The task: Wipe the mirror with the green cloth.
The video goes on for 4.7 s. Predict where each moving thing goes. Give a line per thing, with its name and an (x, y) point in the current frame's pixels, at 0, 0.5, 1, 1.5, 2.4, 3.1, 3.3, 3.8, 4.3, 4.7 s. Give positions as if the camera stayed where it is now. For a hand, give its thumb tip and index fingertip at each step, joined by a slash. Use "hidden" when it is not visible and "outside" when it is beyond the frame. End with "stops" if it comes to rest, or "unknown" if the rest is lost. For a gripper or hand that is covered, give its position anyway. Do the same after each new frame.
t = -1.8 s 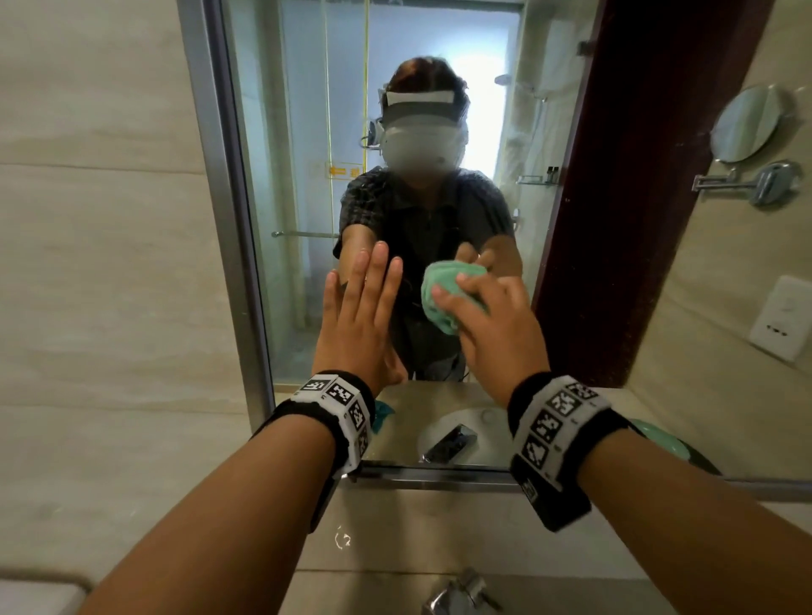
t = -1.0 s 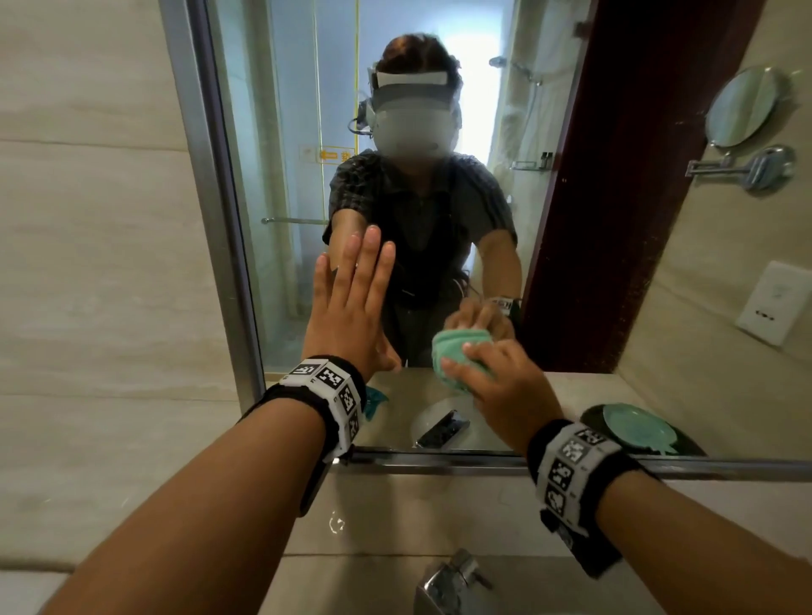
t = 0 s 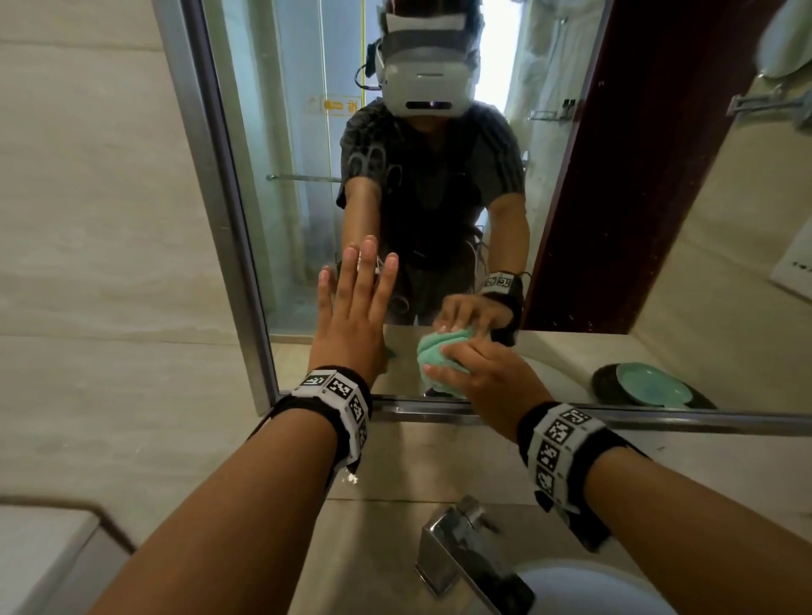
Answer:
light green cloth: (444, 360) (423, 341) (419, 347) (470, 395) (472, 391) outside (534, 29) outside outside outside
left hand: (385, 351)/(382, 254) (392, 361)/(380, 266) (376, 377)/(378, 296) (379, 389)/(378, 301) (383, 393)/(382, 304) (452, 23)/outside outside outside outside outside
right hand: (457, 403)/(434, 368) (423, 376)/(413, 344) (418, 381)/(411, 345) (487, 431)/(464, 404) (482, 433)/(465, 402) (572, 27)/outside (551, 96)/(525, 17) outside outside outside

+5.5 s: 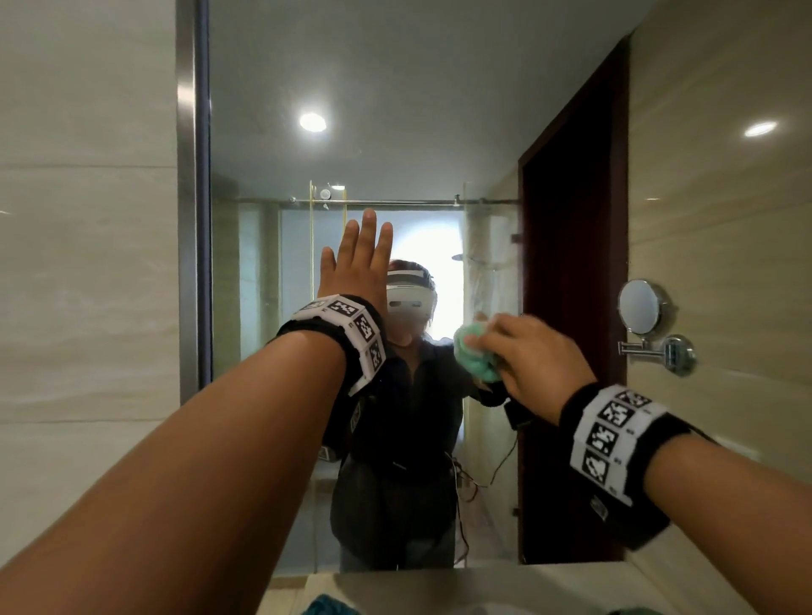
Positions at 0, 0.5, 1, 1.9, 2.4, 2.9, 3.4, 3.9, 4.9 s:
light green cloth: (477, 351) (472, 375) (490, 331) (481, 445) (498, 422) (479, 510) (475, 527) (479, 534) outside
left hand: (410, 340)/(384, 221) (403, 346)/(384, 223) (450, 441)/(430, 323) (463, 476)/(433, 358) (459, 530)/(438, 427) (453, 549)/(435, 459) (462, 560)/(432, 466) outside/(433, 523) outside/(428, 603)
right hand: (490, 363)/(468, 337) (489, 403)/(465, 369) (502, 347)/(486, 310) (493, 483)/(475, 438) (516, 440)/(496, 407) (500, 538)/(473, 500) (489, 574)/(464, 530) (497, 572)/(476, 529) outside

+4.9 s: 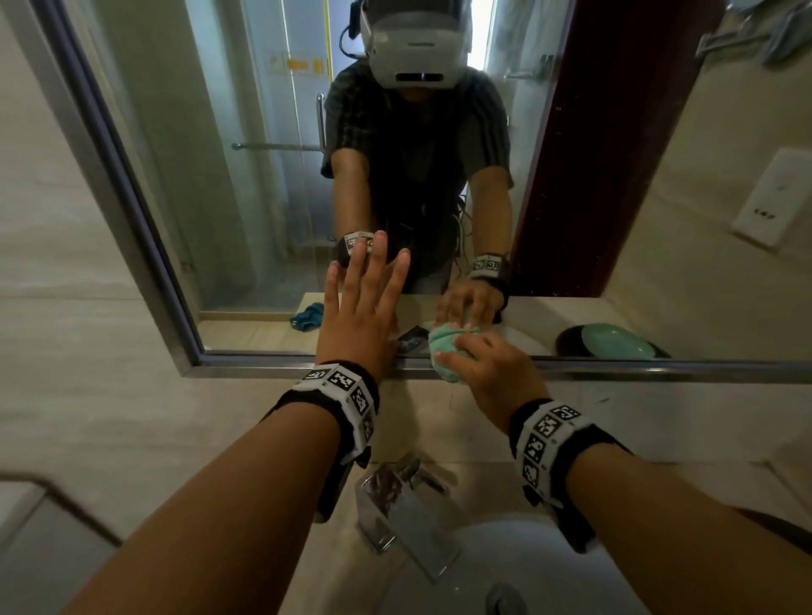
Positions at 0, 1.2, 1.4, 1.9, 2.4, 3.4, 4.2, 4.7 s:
light green cloth: (450, 350) (340, 256) (315, 210) (276, 214) (231, 130) outside outside outside
left hand: (389, 336)/(401, 254) (335, 242)/(310, 202) (299, 264)/(249, 162) (237, 208)/(209, 190) (215, 188)/(198, 84) outside outside outside
right hand: (461, 389)/(447, 360) (333, 278)/(327, 212) (325, 249)/(349, 199) (282, 228)/(318, 198) (199, 222)/(268, 137) outside outside outside

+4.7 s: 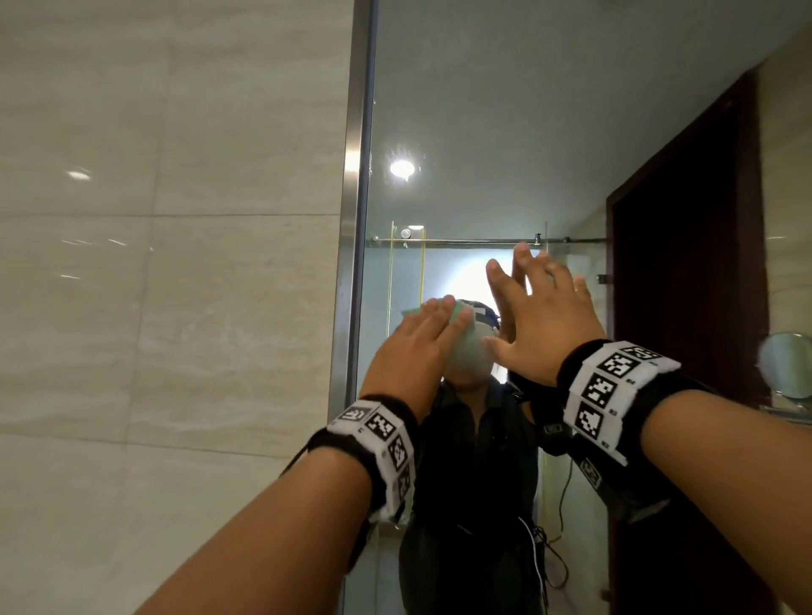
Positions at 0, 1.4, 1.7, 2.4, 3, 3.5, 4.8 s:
light green cloth: (438, 325) (414, 159) (447, 203) (415, 340) (457, 369) (471, 427) (394, 469)
left hand: (451, 358)/(469, 299) (398, 145)/(412, 144) (441, 206)/(455, 173) (413, 365)/(438, 316) (465, 403)/(484, 348) (452, 457)/(487, 416) (373, 525)/(401, 465)
right hand: (481, 334)/(493, 253) (459, 308)/(482, 206) (460, 306)/(482, 207) (467, 399)/(482, 287) (470, 379)/(488, 289) (501, 452)/(529, 342) (453, 503)/(459, 394)

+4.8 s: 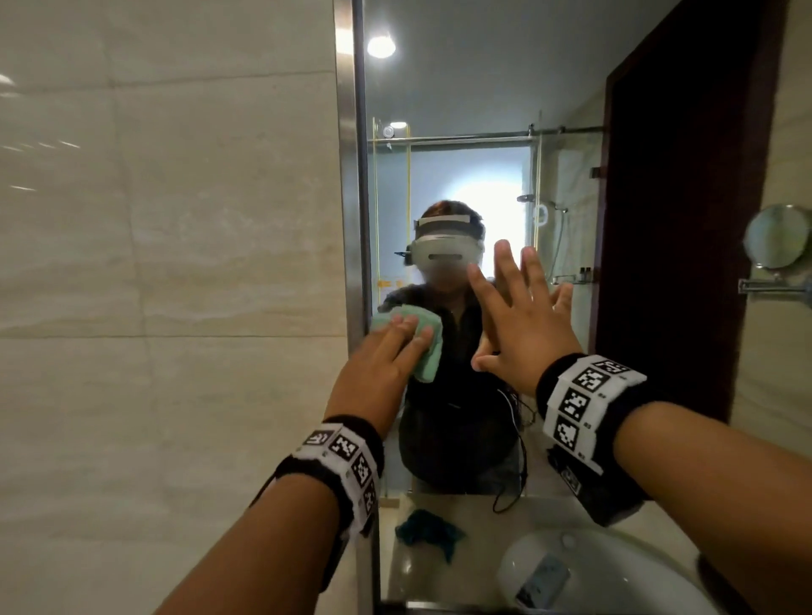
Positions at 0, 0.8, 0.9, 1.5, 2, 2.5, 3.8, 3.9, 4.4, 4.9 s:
light green cloth: (414, 337) (432, 392) (440, 435) (422, 441) (415, 425) (416, 520) (459, 547) (465, 529) (488, 536) outside
left hand: (398, 386)/(421, 332) (416, 440)/(443, 390) (420, 493)/(452, 440) (407, 478)/(432, 439) (404, 467)/(425, 419) (389, 585)/(430, 519) (447, 606)/(476, 557) (453, 582)/(479, 530) (473, 591)/(501, 539) outside/(520, 603)
right hand: (471, 361)/(474, 261) (470, 360)/(478, 264) (475, 365)/(487, 285) (490, 472)/(484, 382) (488, 473)/(483, 383) (496, 559)/(477, 479) (521, 551)/(514, 466) (532, 547)/(527, 459) (534, 545)/(531, 460) (539, 550)/(525, 462)

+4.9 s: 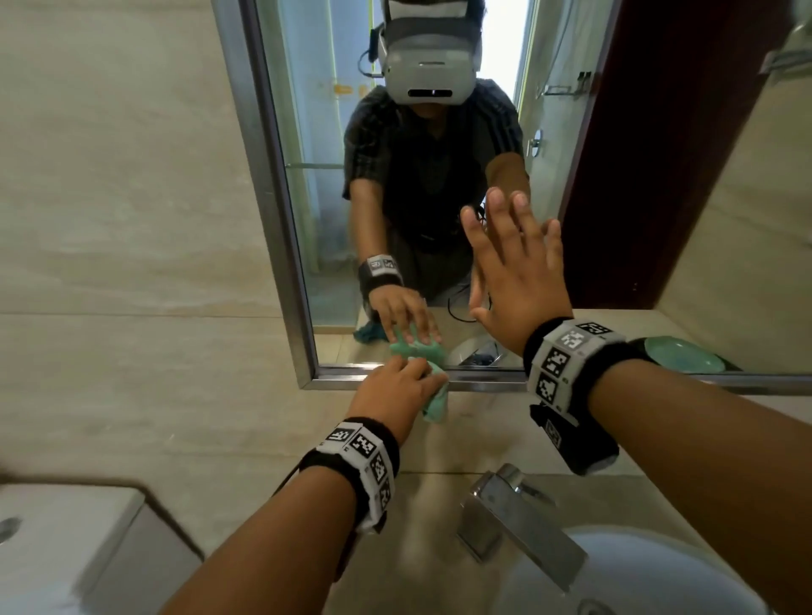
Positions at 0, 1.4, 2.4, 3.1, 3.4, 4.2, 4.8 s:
light green cloth: (424, 378) outside outside outside outside outside outside
left hand: (422, 389)/(452, 355) outside outside outside outside outside outside
right hand: (476, 308)/(471, 212) outside outside outside outside outside outside

